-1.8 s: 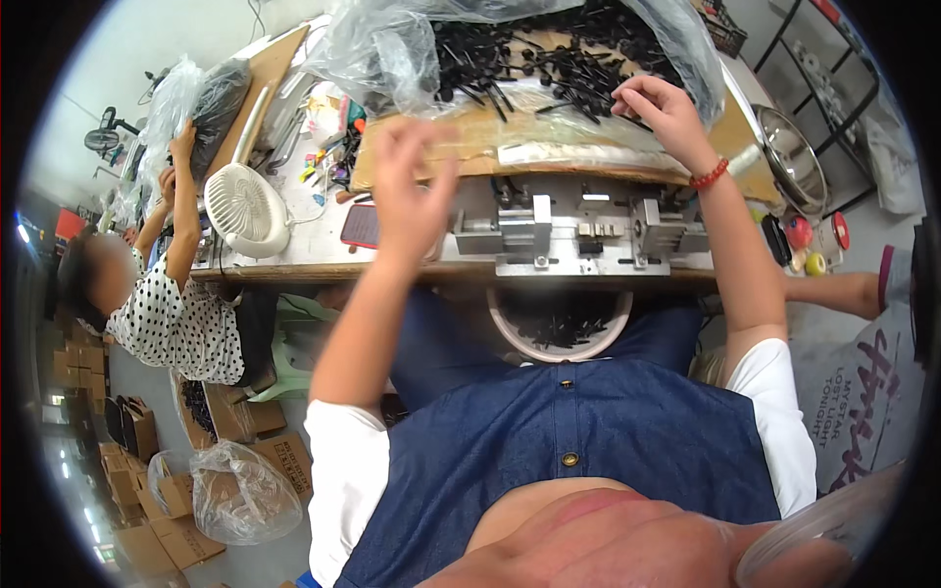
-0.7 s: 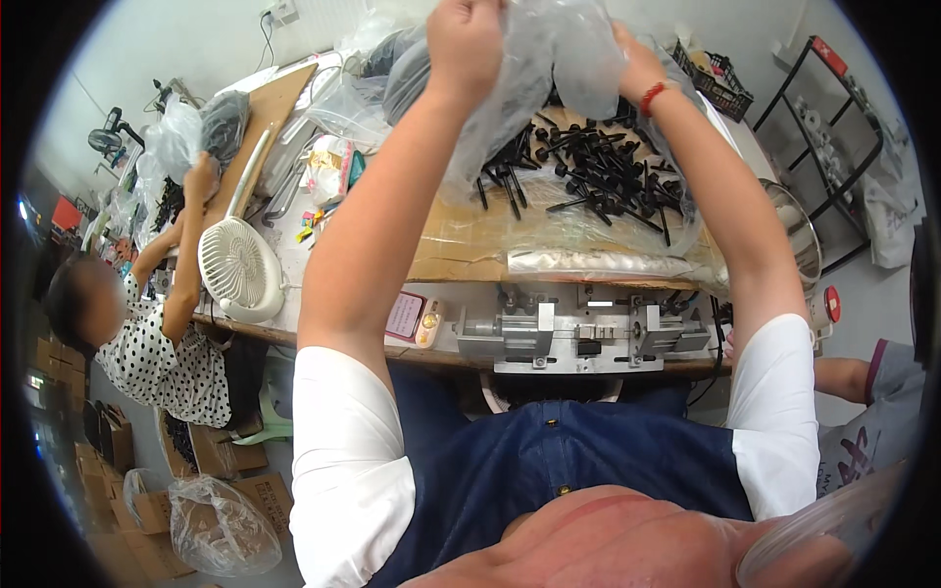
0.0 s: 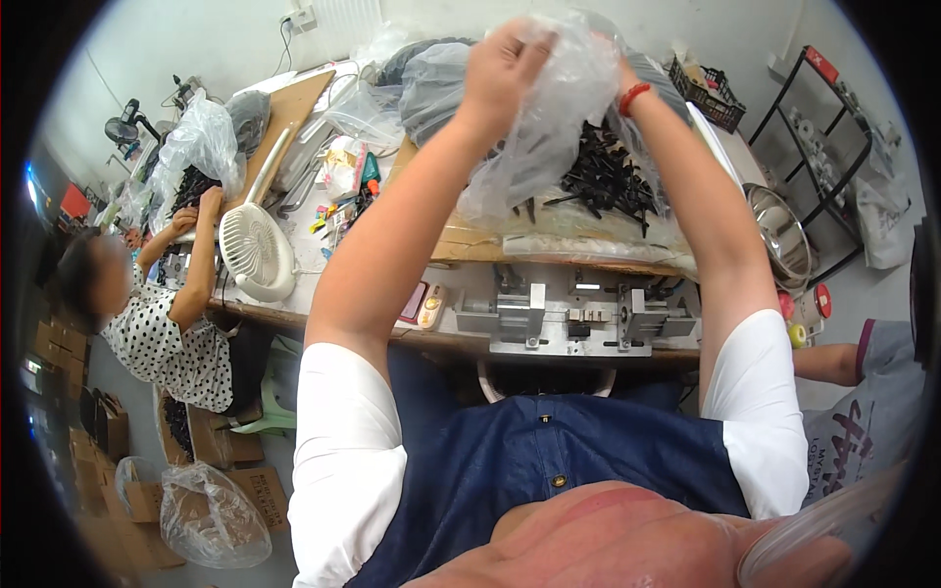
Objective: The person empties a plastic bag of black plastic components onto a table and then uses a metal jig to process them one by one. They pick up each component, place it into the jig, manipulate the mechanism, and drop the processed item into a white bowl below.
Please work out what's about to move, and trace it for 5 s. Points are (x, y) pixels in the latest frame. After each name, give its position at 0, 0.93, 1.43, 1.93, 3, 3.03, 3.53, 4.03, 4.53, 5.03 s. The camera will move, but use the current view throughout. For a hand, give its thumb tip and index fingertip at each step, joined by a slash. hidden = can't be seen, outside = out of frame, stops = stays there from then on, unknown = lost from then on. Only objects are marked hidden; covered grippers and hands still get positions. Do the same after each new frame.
large clear plastic bag of black parts: (537, 103) (570, 103) (589, 146) (545, 141) (547, 134) (550, 132) (575, 112) stops
left hand: (542, 36)/(550, 44) (527, 9)/(526, 1) (539, 94)/(546, 95) (514, 63)/(533, 59) (581, 44)/(578, 27) (588, 42)/(585, 25) (611, 158)/(618, 136) (592, 163)/(597, 152) (570, 77)/(584, 80) (594, 150)/(597, 132)
right hand: (563, 52)/(556, 32) (561, 203)/(554, 164) (559, 189)/(551, 157) (616, 167)/(600, 142) (557, 212)/(561, 173) (556, 208)/(559, 171) (570, 177)/(570, 148) (591, 179)/(583, 157) (591, 170)/(581, 159) (628, 44)/(658, 72)

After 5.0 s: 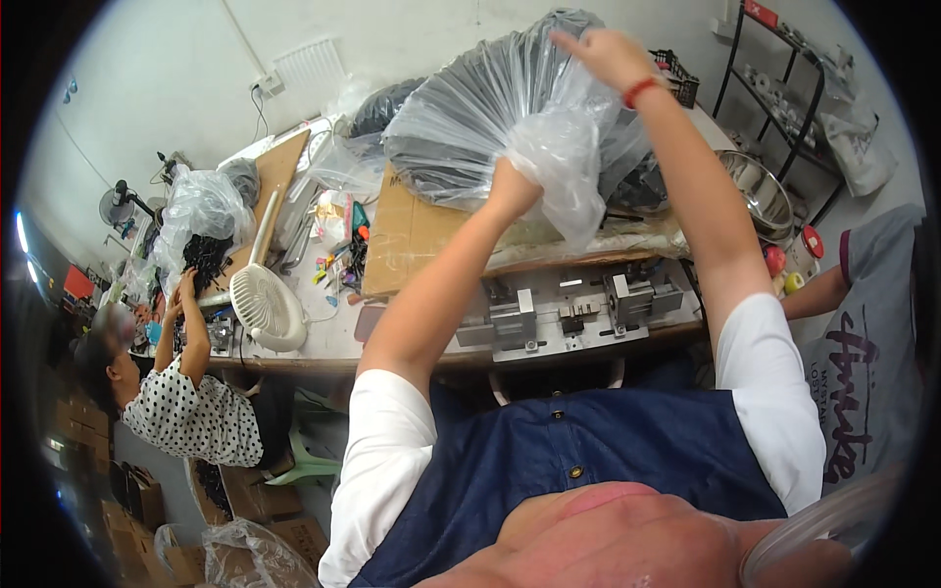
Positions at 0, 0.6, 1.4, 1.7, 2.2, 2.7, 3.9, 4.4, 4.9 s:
large clear plastic bag of black parts: (522, 125) (524, 121) (516, 144) (505, 140) (499, 153) (491, 164) (514, 168) (489, 170) (489, 174)
left hand: (548, 157)/(547, 140) (500, 88)/(502, 70) (462, 105)/(469, 93) (485, 115)/(492, 104) (459, 112)/(473, 112) (461, 111)/(477, 115) (476, 141)/(472, 120) (457, 136)/(460, 120) (379, 161)/(378, 148)
right hand: (553, 52)/(588, 69) (517, 90)/(523, 100) (628, 187)/(647, 159) (626, 120)/(635, 113) (603, 122)/(605, 118) (558, 173)/(548, 154) (636, 165)/(633, 141) (582, 116)/(599, 108) (608, 125)/(620, 116)

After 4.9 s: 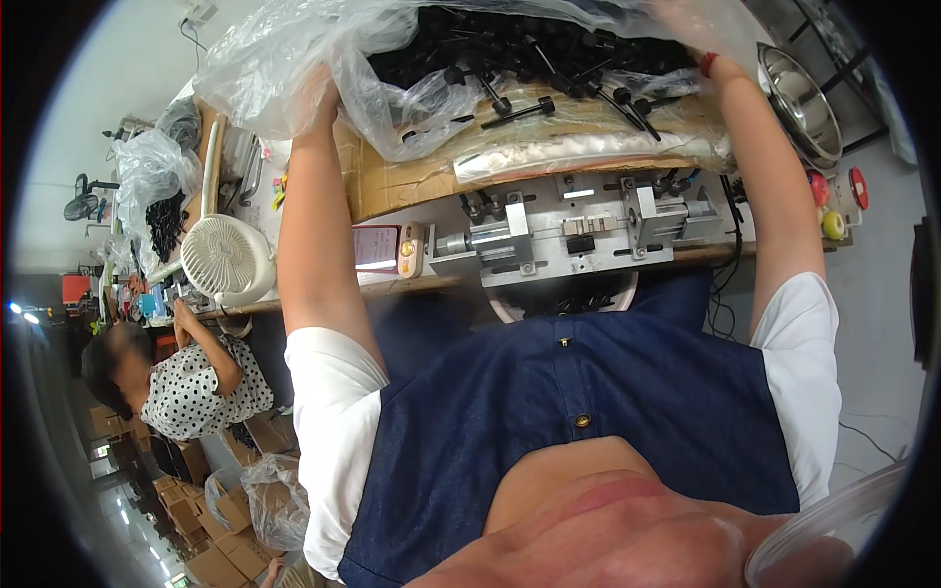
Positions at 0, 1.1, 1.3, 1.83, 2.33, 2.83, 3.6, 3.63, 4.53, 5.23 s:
large clear plastic bag of black parts: (470, 44) (448, 77) (448, 77) (474, 64) (476, 60) (374, 147) stops
black plastic stem component: hidden hidden hidden hidden hidden hidden (618, 233) (607, 240) (587, 250) hidden
black plastic stem component: hidden hidden hidden hidden hidden hidden hidden hidden (536, 256) (584, 218)
left hand: (326, 46)/(326, 31) (276, 118)/(219, 133) (411, 78)/(341, 24) (361, 65)/(344, 47) (424, 108)/(431, 93) (530, 70)/(547, 42) (475, 94)/(452, 79) (484, 105)/(462, 88) (541, 291)/(543, 271) (589, 262)/(590, 247)
right hand: outside (644, 40)/outside (720, 57)/(681, 9) (710, 6)/(715, 4) (666, 63)/(662, 38) (606, 86)/(612, 70) (631, 230)/(632, 209) (620, 251)/(621, 232) (610, 232)/(611, 208) (675, 124)/(678, 120)

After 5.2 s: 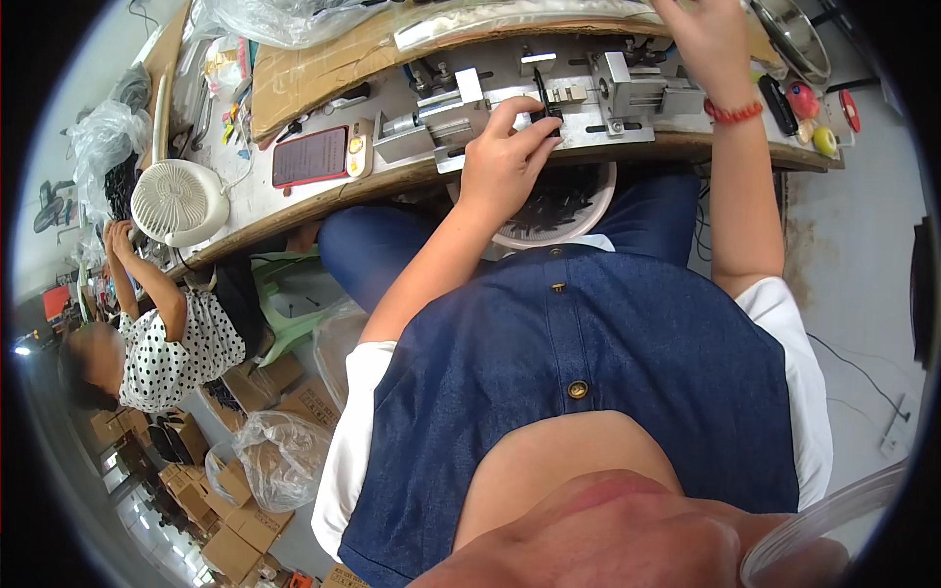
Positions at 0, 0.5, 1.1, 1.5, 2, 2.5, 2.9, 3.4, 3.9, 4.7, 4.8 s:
black plastic stem component: hidden (613, 83) (540, 89) hidden hidden hidden hidden hidden hidden hidden hidden
black plastic stem component: hidden hidden hidden hidden (608, 8) (541, 92) (540, 99) hidden hidden hidden hidden
black plastic stem component: hidden hidden hidden hidden hidden hidden outside (545, 100) (536, 86) hidden hidden
black plastic stem component: hidden hidden hidden hidden hidden hidden hidden hidden (604, 35) (540, 116) hidden
black plastic stem component: hidden hidden hidden hidden hidden hidden hidden hidden hidden (471, 35) (531, 90)
left hand: (554, 143)/(553, 126) (558, 142)/(559, 110) outside (552, 144)/(555, 119) (557, 140)/(556, 114) outside (465, 9)/outside (558, 146)/(557, 126) (547, 126)/(555, 103) (497, 83)/(492, 59) (538, 132)/(537, 107)
right hand: outside (618, 107)/(616, 84) (555, 142)/(550, 125) outside (607, 12)/(612, 5) (564, 143)/(549, 123) (556, 133)/(560, 109) outside (615, 75)/(615, 56) (535, 45)/(544, 36) outside

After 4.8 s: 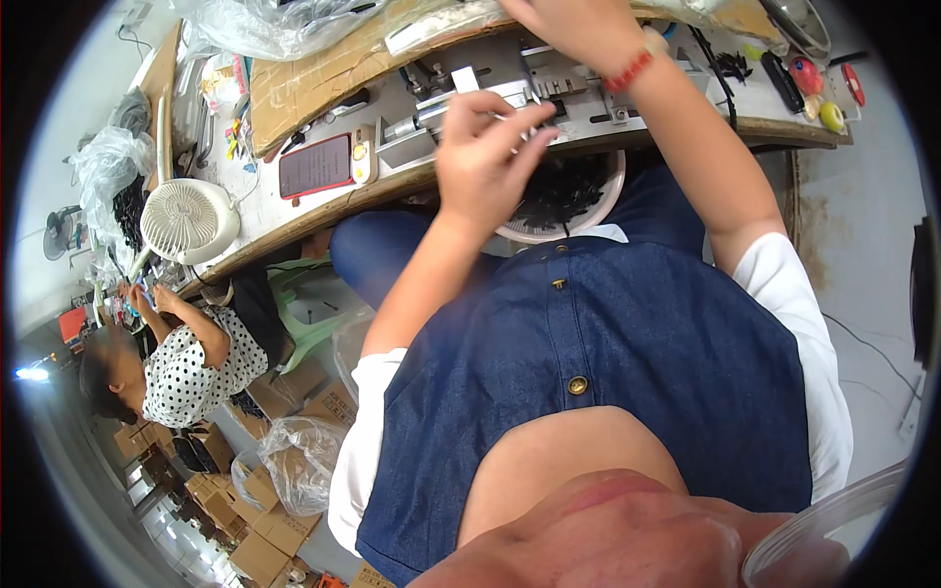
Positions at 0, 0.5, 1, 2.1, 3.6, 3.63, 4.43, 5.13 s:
black plastic stem component: hidden (556, 6) (540, 83) hidden hidden hidden hidden hidden
left hand: (544, 127)/(541, 102) (565, 135)/(563, 112) outside (561, 132)/(562, 111) (560, 138)/(560, 118) (561, 137)/(560, 118) outside (509, 7)/outside
right hand: outside (564, 35)/(561, 15) (569, 133)/(553, 115) outside outside outside (576, 136)/(566, 118) outside

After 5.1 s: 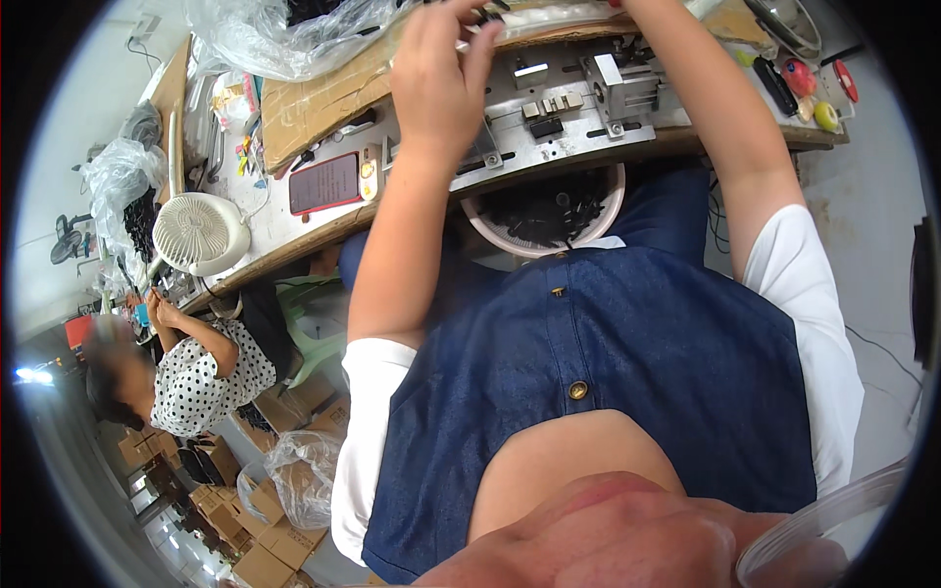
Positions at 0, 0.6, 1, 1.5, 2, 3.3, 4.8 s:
black plastic stem component: (485, 15) (538, 105) (536, 99) hidden hidden hidden hidden
left hand: (501, 31)/(494, 13) (558, 150)/(558, 131) (558, 147)/(557, 121) outside outside (563, 150)/(554, 119) (554, 150)/(554, 130)
right hand: outside outside outside (566, 148)/(566, 126) (547, 151)/(547, 135) outside outside

